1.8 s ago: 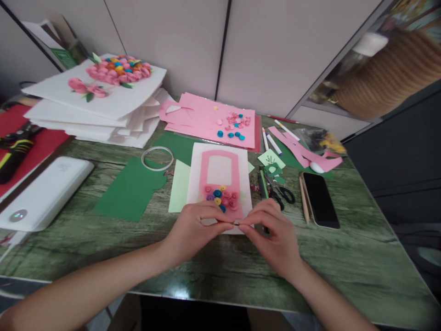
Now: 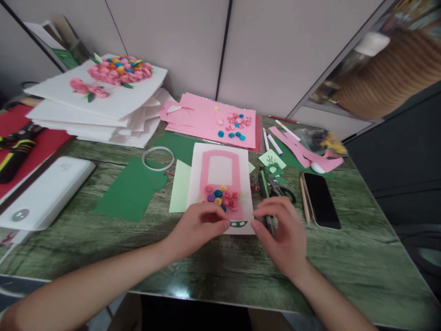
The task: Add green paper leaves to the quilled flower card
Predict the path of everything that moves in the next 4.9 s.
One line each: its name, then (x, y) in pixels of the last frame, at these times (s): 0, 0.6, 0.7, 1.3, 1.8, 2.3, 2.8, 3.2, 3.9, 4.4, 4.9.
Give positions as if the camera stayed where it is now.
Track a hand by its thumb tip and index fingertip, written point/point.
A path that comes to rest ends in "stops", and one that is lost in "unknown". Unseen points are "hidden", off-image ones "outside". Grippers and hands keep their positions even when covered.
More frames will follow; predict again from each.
right hand: (254, 222)/(253, 221) (242, 227)/(242, 230) (241, 228)/(240, 230) (243, 228)/(240, 229) (245, 228)/(241, 230) (243, 227)/(241, 230) (243, 227)/(239, 228) (242, 227)/(239, 228) (240, 229)/(239, 230) (241, 230)/(238, 231) (245, 224)/(245, 225)

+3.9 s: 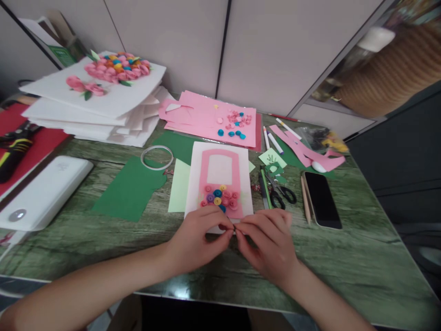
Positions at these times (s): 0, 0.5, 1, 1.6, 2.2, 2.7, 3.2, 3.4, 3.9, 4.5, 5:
right hand: (240, 229)/(238, 230) (240, 230)/(237, 231) (244, 225)/(245, 225) (245, 229)/(240, 228) (240, 227)/(242, 226) (245, 223)/(246, 217) (242, 226)/(237, 226) (241, 228)/(237, 228) (240, 228)/(237, 229) (242, 225)/(238, 219) (238, 230)/(239, 235)

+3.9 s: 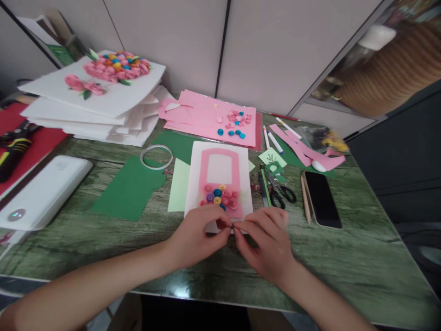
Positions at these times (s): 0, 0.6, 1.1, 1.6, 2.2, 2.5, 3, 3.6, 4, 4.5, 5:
left hand: (226, 229)/(230, 232) (226, 230)/(230, 232) (227, 229)/(229, 234) (224, 226)/(225, 230) (231, 229)/(228, 236) (228, 223)/(229, 222) (229, 225)/(234, 222) (228, 225)/(236, 224) (228, 225)/(235, 224) (227, 224)/(234, 224) (226, 220)/(231, 224)
right hand: (240, 228)/(236, 229) (241, 225)/(238, 219) (237, 229)/(239, 234) (244, 225)/(243, 229) (239, 230)/(239, 235) (242, 223)/(242, 227) (239, 225)/(238, 230) (238, 227)/(235, 230) (238, 227)/(235, 231) (240, 227)/(238, 233) (242, 227)/(241, 232)

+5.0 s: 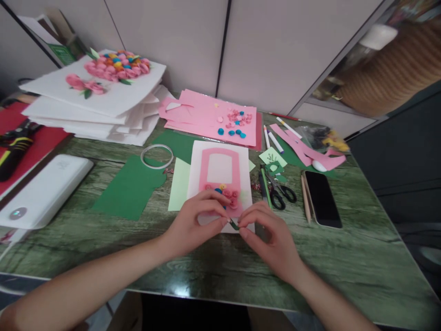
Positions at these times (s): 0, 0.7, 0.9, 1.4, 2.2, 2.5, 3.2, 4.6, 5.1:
left hand: (226, 219)/(232, 223) (230, 227)/(235, 231) (229, 228)/(234, 231) (230, 225)/(234, 230) (230, 223)/(234, 229) (230, 228)/(234, 237) (227, 226)/(230, 227) (226, 221)/(231, 223) (234, 227)/(231, 229)
right hand: (242, 226)/(241, 231) (242, 226)/(240, 227) (240, 226)/(239, 228) (286, 178)/(281, 177) (239, 224)/(235, 222) (238, 225)/(237, 229) stops

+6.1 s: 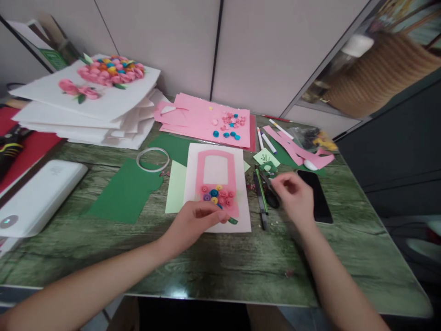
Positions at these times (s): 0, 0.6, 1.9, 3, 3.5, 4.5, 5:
dark green paper leaf: (232, 221) (230, 216) (232, 219) (233, 210) stops
left hand: (226, 214)/(228, 222) (219, 206)/(221, 210) (221, 207)/(222, 219) (217, 230)/(224, 214) stops
right hand: (271, 183)/(271, 186) (273, 181)/(268, 178) (249, 218)/(249, 220) (238, 205)/(243, 214) stops

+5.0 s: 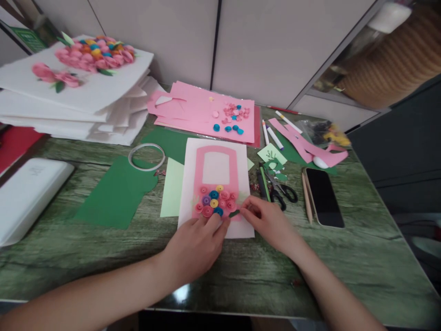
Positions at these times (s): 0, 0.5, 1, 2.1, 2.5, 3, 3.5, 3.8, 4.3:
left hand: (218, 237)/(229, 218) (218, 237)/(229, 218) (218, 237)/(228, 220) (231, 241)/(229, 221) (229, 238)/(230, 220) (229, 238)/(228, 223) (226, 243)/(228, 215) (227, 244)/(230, 221) (227, 243)/(227, 229)
right hand: (241, 209)/(244, 216) (241, 209)/(243, 216) (241, 208)/(246, 215) (243, 208)/(245, 214) (243, 208)/(246, 214) (241, 207)/(246, 213) (252, 207)/(250, 207) (250, 210)/(243, 209) (252, 224)/(236, 223)

